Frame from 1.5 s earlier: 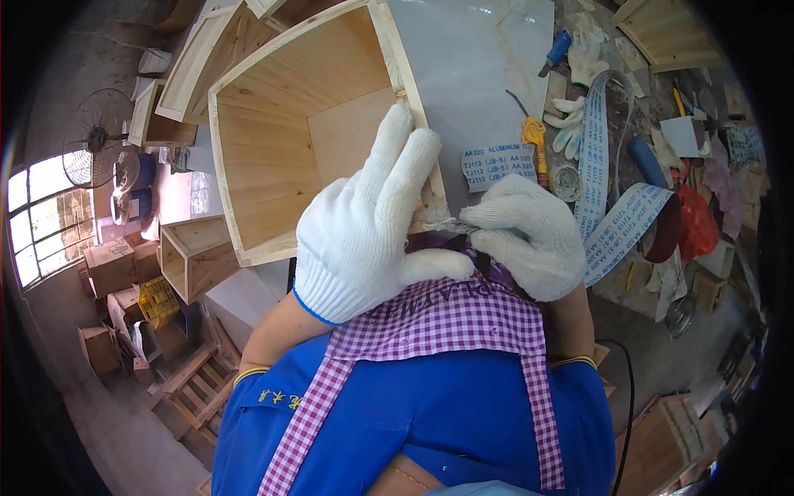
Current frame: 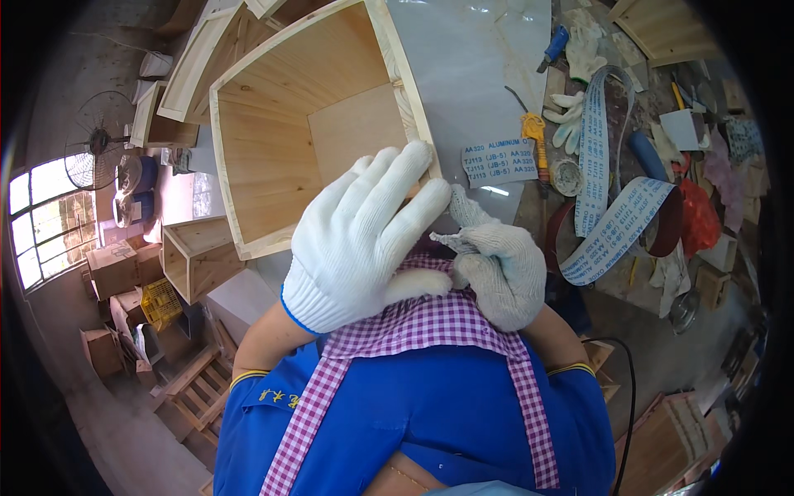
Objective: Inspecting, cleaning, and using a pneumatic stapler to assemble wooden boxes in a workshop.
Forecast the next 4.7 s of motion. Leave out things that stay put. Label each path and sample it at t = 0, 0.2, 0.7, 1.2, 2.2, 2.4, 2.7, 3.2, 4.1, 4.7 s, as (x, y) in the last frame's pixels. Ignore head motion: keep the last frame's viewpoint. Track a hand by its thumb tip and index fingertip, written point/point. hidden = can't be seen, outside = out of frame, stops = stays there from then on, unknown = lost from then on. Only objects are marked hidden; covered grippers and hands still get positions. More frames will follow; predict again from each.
wooden box with X-braced side: (325, 130) (325, 130) (325, 130) (325, 130) (325, 130) (325, 130) (325, 130) (325, 130) (321, 128) (249, 183)
small metal scraper blade: (449, 241) (479, 242) (442, 270) (446, 260) (460, 253) (451, 257) (443, 258) (438, 263) (453, 246) (356, 214)
left hand: (447, 300)/(440, 180) (446, 294)/(438, 179) (439, 273)/(437, 176) (434, 266)/(431, 171) (437, 266)/(432, 187) (438, 257)/(422, 175) (431, 248)/(421, 174) (433, 248)/(419, 172) (436, 220)/(402, 173) (302, 248)/(278, 236)
right hand: (473, 252)/(458, 227) (469, 268)/(457, 248) (452, 281)/(446, 262) (443, 284)/(441, 251) (459, 257)/(456, 246) (463, 252)/(457, 244) (463, 262)/(462, 256) (464, 262)/(457, 252) (470, 256)/(460, 234) (366, 220)/(346, 211)

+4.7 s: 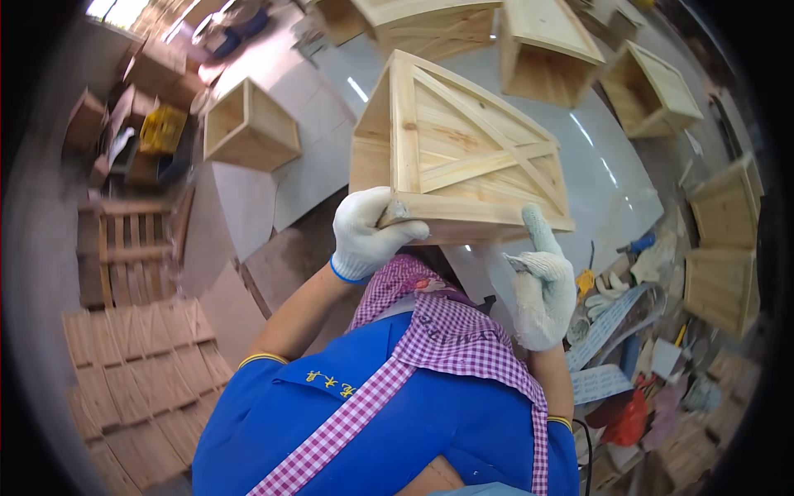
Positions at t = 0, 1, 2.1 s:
wooden box with X-braced side: (453, 155) (365, 184) (381, 181)
small metal scraper blade: (516, 262) (406, 227) (399, 226)
left hand: (423, 233)/(408, 203) (336, 254)/(341, 231) (327, 233)/(353, 226)
right hand: (514, 270)/(516, 255) (410, 238)/(403, 228) (405, 237)/(400, 226)

